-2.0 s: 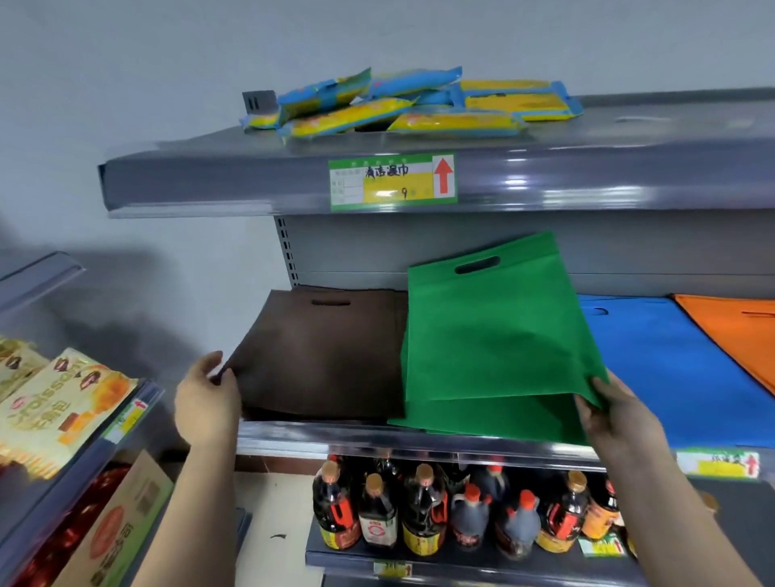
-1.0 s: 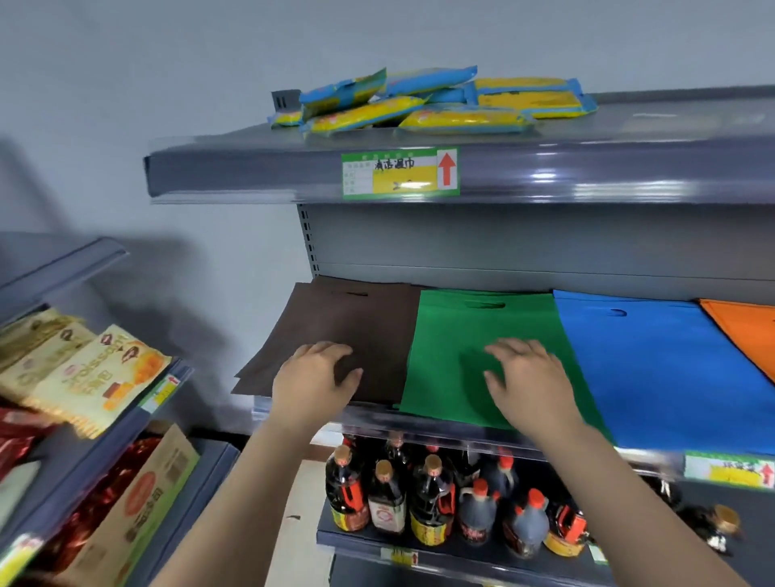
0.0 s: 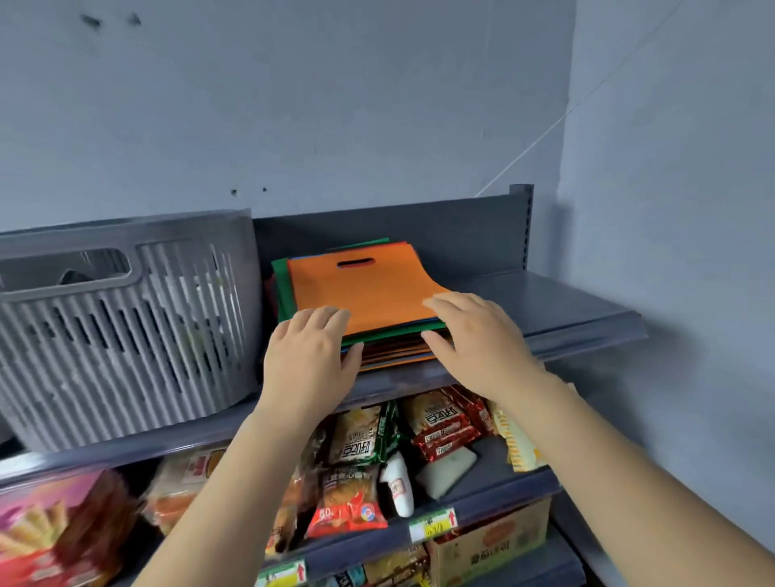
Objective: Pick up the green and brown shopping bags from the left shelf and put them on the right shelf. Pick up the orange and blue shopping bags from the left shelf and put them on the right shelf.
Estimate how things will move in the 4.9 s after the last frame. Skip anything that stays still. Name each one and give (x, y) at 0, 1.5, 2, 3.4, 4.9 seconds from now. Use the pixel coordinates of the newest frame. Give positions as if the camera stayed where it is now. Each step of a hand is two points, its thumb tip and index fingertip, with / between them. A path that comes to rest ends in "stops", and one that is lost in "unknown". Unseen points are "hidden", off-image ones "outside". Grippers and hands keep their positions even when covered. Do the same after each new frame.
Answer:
orange shopping bag: (363, 288) (376, 283) (381, 281) (381, 306) outside
blue shopping bag: hidden (360, 313) (362, 299) (321, 284) outside
left hand: (350, 356)/(338, 327) (333, 333)/(340, 319) (324, 292)/(328, 290) (303, 312)/(322, 285) (504, 577)/(530, 563)
right hand: (421, 323)/(418, 289) (415, 277)/(439, 295) (406, 285)/(433, 303) (474, 284)/(490, 297) unknown

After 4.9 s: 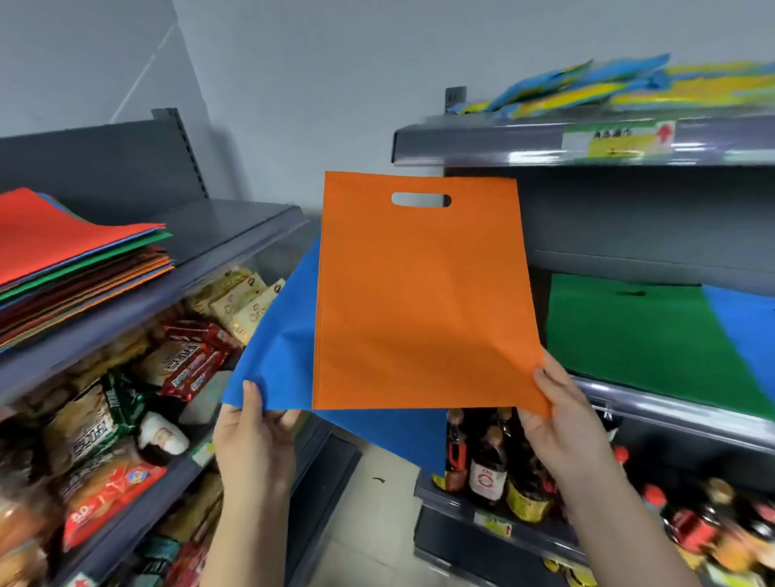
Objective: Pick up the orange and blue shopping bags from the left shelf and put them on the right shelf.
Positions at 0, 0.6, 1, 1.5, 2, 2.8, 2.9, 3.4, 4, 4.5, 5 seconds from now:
orange shopping bag: (426, 297) (626, 342) (738, 358) outside outside outside outside outside outside outside hidden
blue shopping bag: (303, 357) (569, 358) (616, 320) (731, 316) outside outside outside outside outside outside hidden
left hand: (248, 379)/(258, 357) (431, 374)/(468, 358) (467, 324)/(476, 316) (602, 312)/(593, 308) (726, 336)/(736, 321) outside outside outside outside outside (474, 501)/(399, 426)
right hand: (531, 368)/(521, 340) outside outside outside outside outside outside outside outside outside (547, 442)/(485, 376)

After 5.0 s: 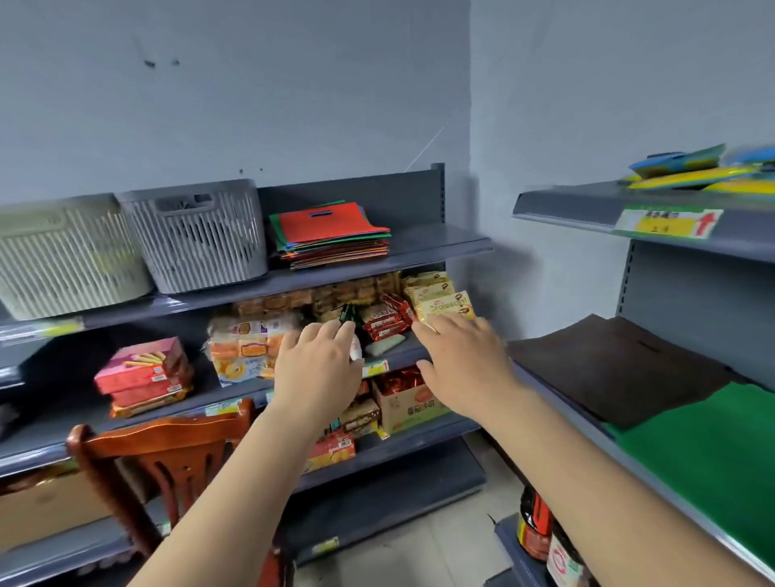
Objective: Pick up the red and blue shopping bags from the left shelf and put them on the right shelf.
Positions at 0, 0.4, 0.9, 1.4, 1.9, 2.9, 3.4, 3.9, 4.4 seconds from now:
red shopping bag: (327, 223) (327, 223) (327, 223) (327, 223) (335, 225) (336, 225) (338, 227) (341, 237) (359, 233)
blue shopping bag: hidden hidden hidden hidden (317, 239) (317, 239) (310, 231) (296, 229) (299, 221)
left hand: (364, 343)/(356, 305) (318, 293)/(308, 268) (298, 278)/(289, 259) (294, 242)/(284, 238) (303, 229)/(292, 228) (301, 247)/(306, 241) (296, 222)/(283, 227) (287, 244)/(291, 241) (280, 249)/(279, 232)
right hand: (413, 351)/(408, 313) (357, 291)/(352, 267) (339, 242)/(336, 226) (323, 234)/(329, 238) (348, 218)/(356, 228) (350, 221)/(350, 233) (365, 221)/(368, 226) (384, 228)/(391, 233) (409, 237)/(406, 226)

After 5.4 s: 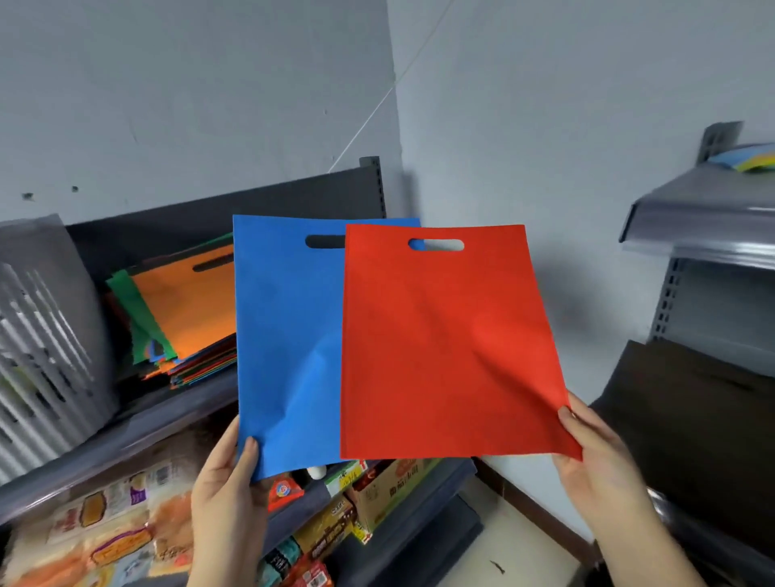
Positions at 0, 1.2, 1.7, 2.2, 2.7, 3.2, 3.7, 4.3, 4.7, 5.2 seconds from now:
blue shopping bag: (303, 343) outside outside outside hidden hidden hidden hidden hidden hidden
left hand: (257, 438)/(254, 403) outside outside outside unknown

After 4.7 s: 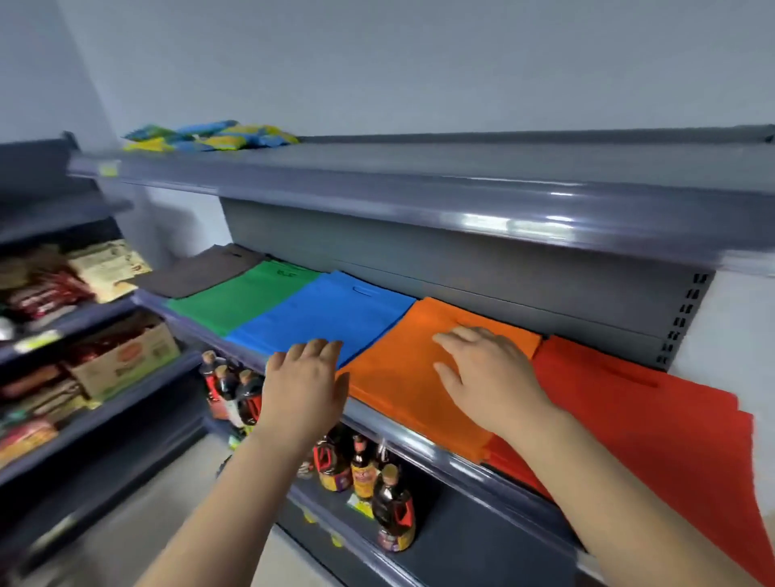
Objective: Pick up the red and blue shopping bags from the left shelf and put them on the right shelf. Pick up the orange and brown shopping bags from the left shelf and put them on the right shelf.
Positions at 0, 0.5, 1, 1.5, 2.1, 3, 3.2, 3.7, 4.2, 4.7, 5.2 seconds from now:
left hand: (341, 387)/(332, 350) outside outside outside outside outside outside outside outside outside outside
right hand: (431, 351)/(424, 321) (74, 315)/(72, 284) outside outside outside outside outside outside outside outside outside

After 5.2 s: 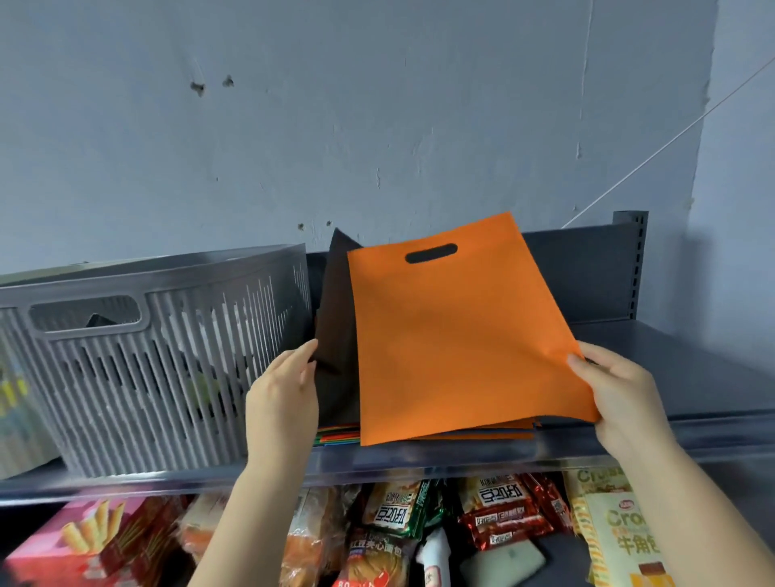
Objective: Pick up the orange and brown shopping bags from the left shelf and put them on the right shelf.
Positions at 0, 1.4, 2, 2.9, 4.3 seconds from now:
brown shopping bag: (337, 333) outside hidden hidden hidden
left hand: (304, 364)/(309, 338) outside unknown

